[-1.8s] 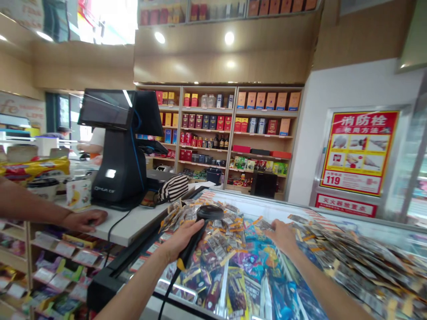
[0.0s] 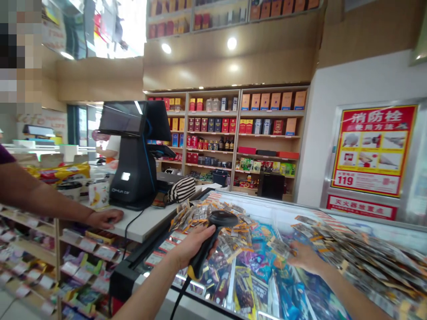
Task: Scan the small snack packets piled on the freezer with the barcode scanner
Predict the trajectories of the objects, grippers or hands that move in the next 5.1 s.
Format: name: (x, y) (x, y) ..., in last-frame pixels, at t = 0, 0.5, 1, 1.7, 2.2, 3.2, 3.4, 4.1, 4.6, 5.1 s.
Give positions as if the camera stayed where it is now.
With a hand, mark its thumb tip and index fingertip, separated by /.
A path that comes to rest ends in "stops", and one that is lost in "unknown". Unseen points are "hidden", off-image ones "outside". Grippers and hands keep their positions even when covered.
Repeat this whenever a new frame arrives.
black and yellow barcode scanner: (212, 235) (216, 238) (218, 237) (190, 230) (203, 233) (218, 237) (215, 239) (218, 244) (190, 233) (174, 235)
small clear and orange snack packet: (283, 250) (268, 221) (268, 220) (239, 217) hidden hidden hidden hidden hidden hidden
small clear and orange snack packet: hidden hidden hidden hidden hidden (338, 281) (323, 279) (265, 221) (247, 216) hidden
left hand: (214, 227)/(217, 240) (220, 228)/(223, 241) (222, 229)/(226, 240) (195, 222)/(197, 233) (207, 228)/(209, 237) (223, 228)/(225, 240) (220, 230)/(221, 243) (222, 237)/(225, 248) (195, 223)/(198, 234) (182, 228)/(183, 240)
right hand: (290, 259)/(288, 252) (276, 231)/(275, 216) (277, 230)/(275, 214) (247, 216)/(251, 214) (319, 227)/(322, 221) (339, 275)/(343, 268) (333, 297)/(334, 281) (273, 229)/(274, 214) (252, 223)/(256, 212) (252, 220)/(255, 218)

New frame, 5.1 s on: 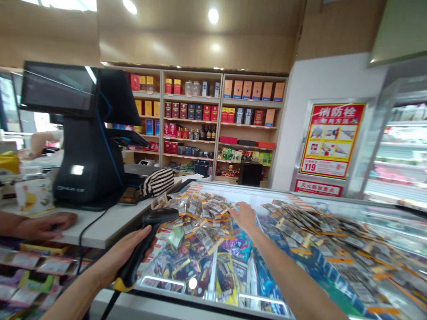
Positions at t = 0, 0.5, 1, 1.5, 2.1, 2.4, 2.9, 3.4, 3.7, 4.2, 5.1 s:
black and yellow barcode scanner: (146, 238) (194, 232) (206, 240) (202, 241) (141, 232) (147, 236) (189, 237) (201, 234) (196, 237) (210, 242) (154, 228)
small clear and orange snack packet: hidden (285, 234) (254, 212) (251, 210) (217, 204) hidden hidden hidden hidden hidden hidden
small clear and orange snack packet: hidden hidden hidden hidden hidden hidden hidden (276, 229) (269, 222) (261, 211) (208, 202)
left hand: (156, 229)/(158, 242) (200, 223)/(203, 238) (211, 229)/(214, 240) (205, 230)/(209, 241) (147, 218)/(151, 234) (154, 223)/(157, 238) (198, 227)/(200, 239) (207, 224)/(210, 236) (202, 225)/(206, 238) (216, 231)/(220, 244) (160, 216)/(166, 229)
right hand: (234, 210)/(238, 207) (289, 239)/(289, 231) (257, 218)/(258, 206) (253, 215)/(256, 203) (217, 205)/(224, 197) (221, 202)/(225, 194) (284, 233)/(285, 230) (281, 234)/(282, 233) (275, 229)/(275, 221) (268, 218)/(266, 206) (216, 196)/(221, 192)

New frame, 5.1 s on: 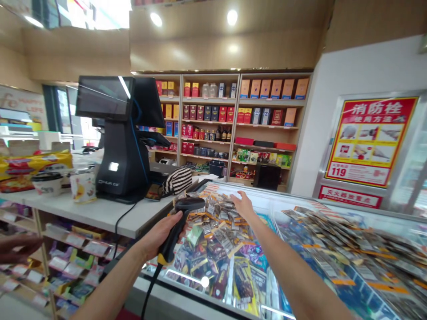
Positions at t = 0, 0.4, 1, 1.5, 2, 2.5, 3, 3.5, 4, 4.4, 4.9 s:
black and yellow barcode scanner: (178, 224) (202, 230) (226, 240) (240, 240) (203, 223) (197, 222) (212, 227) (230, 231) (231, 235) (230, 234) (221, 236)
small clear and orange snack packet: hidden hidden (299, 237) (281, 219) (266, 212) (247, 208) hidden hidden hidden hidden hidden
small clear and orange snack packet: hidden hidden hidden hidden hidden hidden hidden (331, 239) (326, 236) (332, 231) (294, 247)
left hand: (183, 213)/(188, 226) (207, 221)/(211, 231) (229, 228)/(235, 242) (246, 230)/(250, 243) (207, 213)/(210, 226) (201, 211)/(205, 224) (216, 219)/(218, 233) (235, 221)/(238, 233) (236, 222)/(239, 236) (235, 223)/(239, 235) (226, 226)/(230, 238)
right hand: (234, 196)/(239, 193) (295, 231)/(300, 223) (310, 249)/(305, 231) (291, 230)/(287, 214) (269, 217)/(272, 211) (254, 202)/(252, 204) (325, 228)/(329, 223) (336, 240)/(337, 243) (335, 238)/(339, 239) (344, 228)/(345, 232) (301, 260)/(301, 254)

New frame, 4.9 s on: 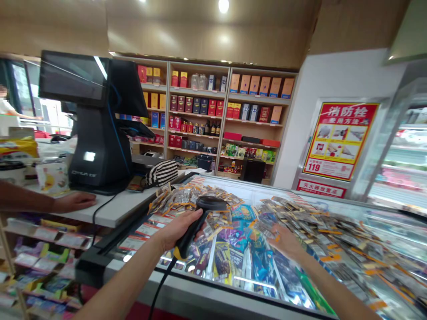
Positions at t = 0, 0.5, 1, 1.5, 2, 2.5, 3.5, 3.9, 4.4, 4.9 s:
black and yellow barcode scanner: (197, 220) (202, 226) (211, 228) (218, 227) (193, 214) (192, 219) (205, 228) (207, 229) (225, 230) (230, 229)
small clear and orange snack packet: (266, 230) (255, 209) (256, 205) (263, 206) (249, 207) (242, 207) hidden hidden hidden hidden
small clear and orange snack packet: hidden hidden hidden hidden hidden hidden (268, 229) (262, 235) (274, 212) (277, 208)
left hand: (203, 211)/(206, 222) (206, 215)/(209, 228) (214, 220)/(219, 230) (221, 221)/(226, 229) (196, 206)/(199, 218) (195, 212)/(196, 224) (209, 219)/(213, 229) (213, 230)/(214, 234) (233, 228)/(230, 232) (239, 227)/(237, 232)
right hand: (270, 240)/(271, 236) (262, 217)/(261, 204) (262, 213)/(262, 201) (269, 215)/(269, 202) (251, 208)/(257, 205) (254, 206)/(254, 204) (275, 233)/(271, 225) (272, 246)/(268, 233) (279, 221)/(279, 206) (283, 218)/(283, 204)

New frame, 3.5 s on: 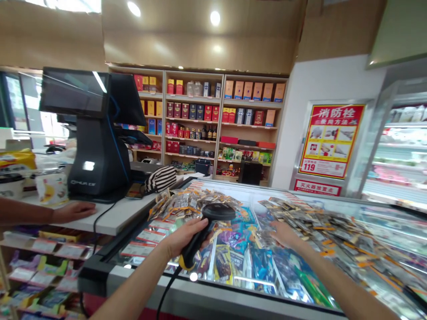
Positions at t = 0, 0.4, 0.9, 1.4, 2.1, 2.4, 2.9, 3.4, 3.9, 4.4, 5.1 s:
black and yellow barcode scanner: (204, 228) (206, 230) (224, 230) (229, 228) (231, 226) (232, 226) (220, 222) (184, 226) (190, 226) (221, 229) (222, 230)
small clear and orange snack packet: (266, 228) (261, 235) (270, 211) (274, 208) (273, 207) (273, 208) (267, 209) (240, 209) hidden hidden hidden
small clear and orange snack packet: hidden hidden hidden hidden hidden hidden hidden hidden hidden (291, 230) (278, 226)
left hand: (208, 220)/(213, 230) (212, 230)/(214, 234) (231, 227)/(229, 232) (236, 226)/(235, 231) (239, 224)/(236, 230) (239, 223)/(237, 229) (225, 219)/(224, 226) (191, 221)/(190, 230) (196, 220)/(196, 229) (226, 225)/(225, 232) (229, 225)/(227, 234)
right hand: (272, 232)/(269, 225) (270, 245)/(266, 233) (276, 220)/(275, 206) (279, 217)/(279, 204) (277, 215)/(278, 202) (278, 215)/(279, 202) (269, 216)/(273, 205) (242, 208)/(244, 207) (232, 211)/(229, 204) (296, 228)/(298, 231) (286, 235)/(283, 217)

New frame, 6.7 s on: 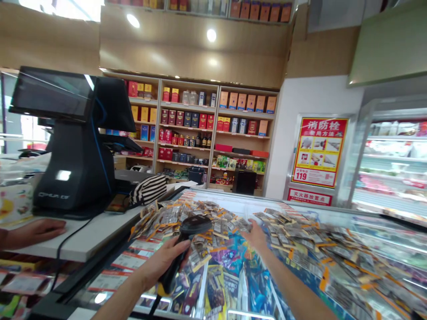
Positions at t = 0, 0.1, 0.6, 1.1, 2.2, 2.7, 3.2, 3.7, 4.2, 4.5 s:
black and yellow barcode scanner: (181, 246) (177, 248) (198, 249) (197, 251) (370, 277) (350, 277) (287, 270) (283, 257) (290, 250) (282, 247)
small clear and orange snack packet: (242, 227) (230, 227) hidden hidden hidden hidden hidden hidden hidden hidden
small clear and orange snack packet: hidden hidden (276, 242) (242, 236) hidden hidden hidden hidden hidden hidden
small clear and orange snack packet: hidden hidden hidden hidden (333, 278) (267, 233) (236, 222) (225, 217) (222, 219) (223, 229)
left hand: (192, 241)/(190, 254) (187, 241)/(186, 255) (206, 244)/(205, 257) (205, 246)/(204, 258) (343, 290)/(329, 275) (263, 238)/(264, 237) (238, 230)/(236, 226) (228, 227)/(226, 222) (223, 219)/(225, 220) (228, 235)/(225, 230)
right hand: (243, 231)/(248, 220) (235, 231)/(239, 222) (276, 243)/(275, 239) (252, 237)/(255, 228) (360, 262)/(353, 259) (342, 261)/(329, 261) (283, 252)/(273, 260) (278, 245)/(270, 252) (285, 238)/(280, 242) (279, 236)/(275, 238)

